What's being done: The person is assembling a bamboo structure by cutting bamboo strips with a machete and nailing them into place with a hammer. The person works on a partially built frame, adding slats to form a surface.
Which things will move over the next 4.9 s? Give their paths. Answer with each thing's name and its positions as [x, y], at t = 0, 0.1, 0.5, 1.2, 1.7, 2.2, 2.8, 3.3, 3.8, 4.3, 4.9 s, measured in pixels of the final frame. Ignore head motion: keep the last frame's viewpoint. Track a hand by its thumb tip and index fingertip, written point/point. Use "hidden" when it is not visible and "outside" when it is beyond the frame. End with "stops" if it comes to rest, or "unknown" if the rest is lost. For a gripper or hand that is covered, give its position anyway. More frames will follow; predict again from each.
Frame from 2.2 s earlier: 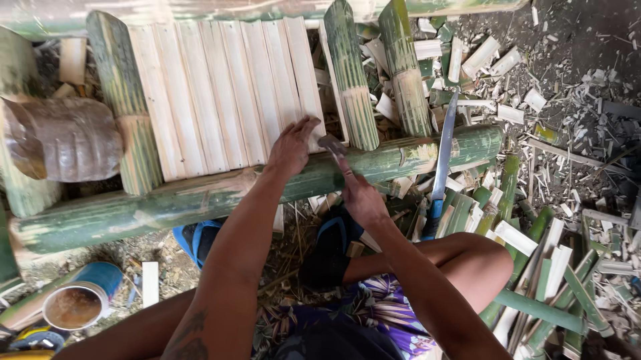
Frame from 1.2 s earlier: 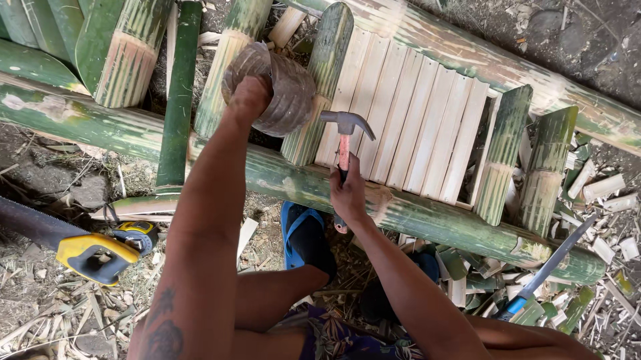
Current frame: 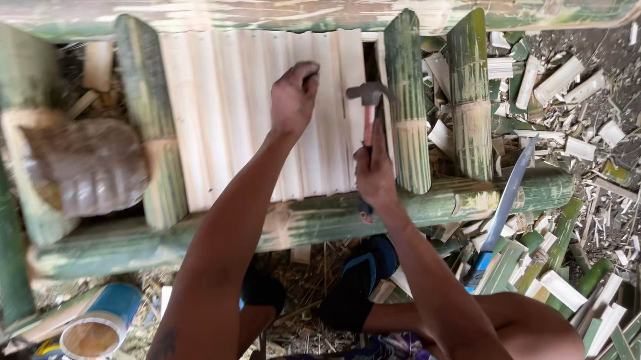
claw hammer: [368, 140] [380, 125] [382, 80] [387, 82] [376, 61] [351, 167] [311, 222] stops
long bamboo slat, pale with green back: hidden hidden hidden hidden hidden hidden hidden [498, 351] [479, 307] outside [404, 162]
left hand: [312, 74]/[314, 67] [332, 51]/[332, 45] [340, 48]/[340, 41] [352, 111]/[350, 78] [341, 112]/[342, 84] [303, 149]/[306, 141] [583, 330]/[588, 323] outside [561, 350]/[557, 335] outside [377, 179]/[371, 178]
right hand: [365, 149]/[378, 122] [376, 133]/[391, 101] [378, 97]/[394, 55] [374, 92]/[387, 48] [372, 80]/[384, 40] [359, 188]/[363, 170] outside outside [470, 329]/[480, 329] outside [406, 250]/[436, 216]

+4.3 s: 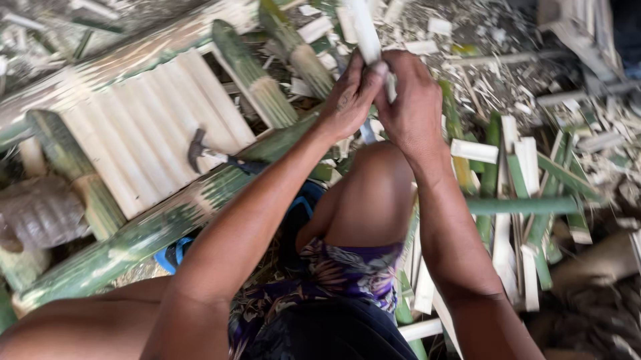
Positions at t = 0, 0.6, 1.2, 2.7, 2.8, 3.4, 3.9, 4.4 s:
machete with blue handle: [367, 132] [367, 132] [367, 132] [367, 132] [367, 132] [367, 132] [359, 107] [320, 103]
long bamboo slat, pale with green back: [369, 42] [223, 97] [229, 90] [241, 102] [242, 103] [240, 119] [258, 155] [285, 157]
left hand: [377, 67]/[375, 55] [236, 126]/[241, 130] [233, 127]/[262, 111] [255, 147]/[264, 116] [255, 146]/[264, 115] [278, 156]/[281, 122] [300, 126]/[265, 114] [323, 131]/[294, 126]
right hand: [380, 79]/[392, 58] [272, 157]/[267, 118] [261, 149]/[266, 120] [264, 135]/[271, 130] [264, 134]/[269, 130] [298, 140]/[298, 133] [362, 146]/[379, 141] [341, 144]/[345, 130]

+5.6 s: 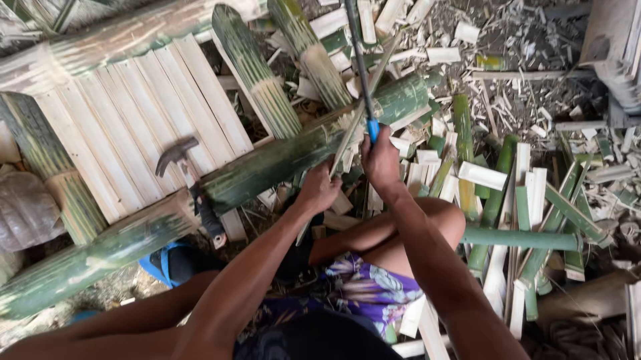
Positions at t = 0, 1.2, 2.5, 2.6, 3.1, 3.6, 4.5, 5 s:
machete with blue handle: [365, 90] [355, 85] [356, 96] [354, 94] [357, 93] [360, 96] [364, 116] [356, 91]
long bamboo slat, pale with green back: [346, 142] [348, 140] [219, 78] [220, 77] [234, 89] [240, 88] [308, 80] [334, 100]
left hand: [338, 182]/[335, 181] [333, 189]/[328, 195] [222, 90]/[213, 87] [226, 86]/[217, 84] [233, 98]/[229, 105] [257, 118]/[246, 117] [312, 97]/[301, 72] [335, 109]/[331, 94]
right hand: [365, 142]/[376, 138] [366, 143]/[378, 137] [358, 147]/[370, 147] [357, 147]/[369, 147] [356, 146]/[366, 149] [355, 146]/[366, 149] [359, 156]/[365, 159] [367, 159]/[376, 150]

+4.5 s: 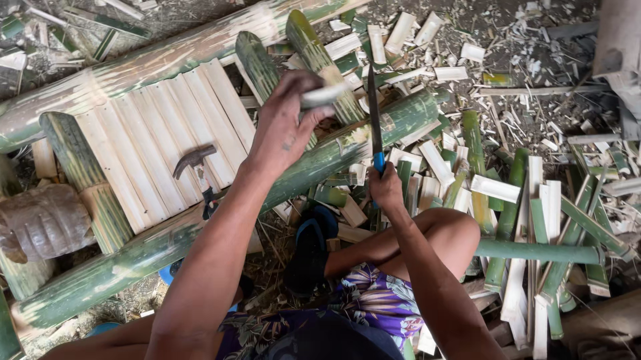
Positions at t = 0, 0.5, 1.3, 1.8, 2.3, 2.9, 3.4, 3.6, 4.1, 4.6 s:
machete with blue handle: [376, 130] [368, 106] [362, 115] [370, 137] [368, 101] [362, 106] [358, 147] [392, 117] [362, 114] [358, 112]
long bamboo slat, pale with green back: [322, 98] [347, 116] [343, 128] [354, 128] [352, 105] [345, 110] [344, 162] [344, 138] [344, 119] [342, 111]
left hand: [326, 114]/[316, 91] [348, 125]/[344, 111] [346, 132]/[330, 133] [360, 123]/[356, 103] [355, 121]/[346, 111] [348, 119]/[340, 105] [347, 159]/[353, 148] [338, 141]/[341, 132] [337, 125]/[341, 113] [333, 117]/[335, 106]
right hand: [372, 169]/[377, 172] [380, 173]/[388, 164] [379, 164]/[387, 157] [372, 161]/[384, 152] [377, 162]/[389, 154] [375, 168]/[385, 159] [375, 174]/[381, 170] [387, 172]/[398, 168] [379, 166]/[388, 161] [380, 167]/[388, 163]

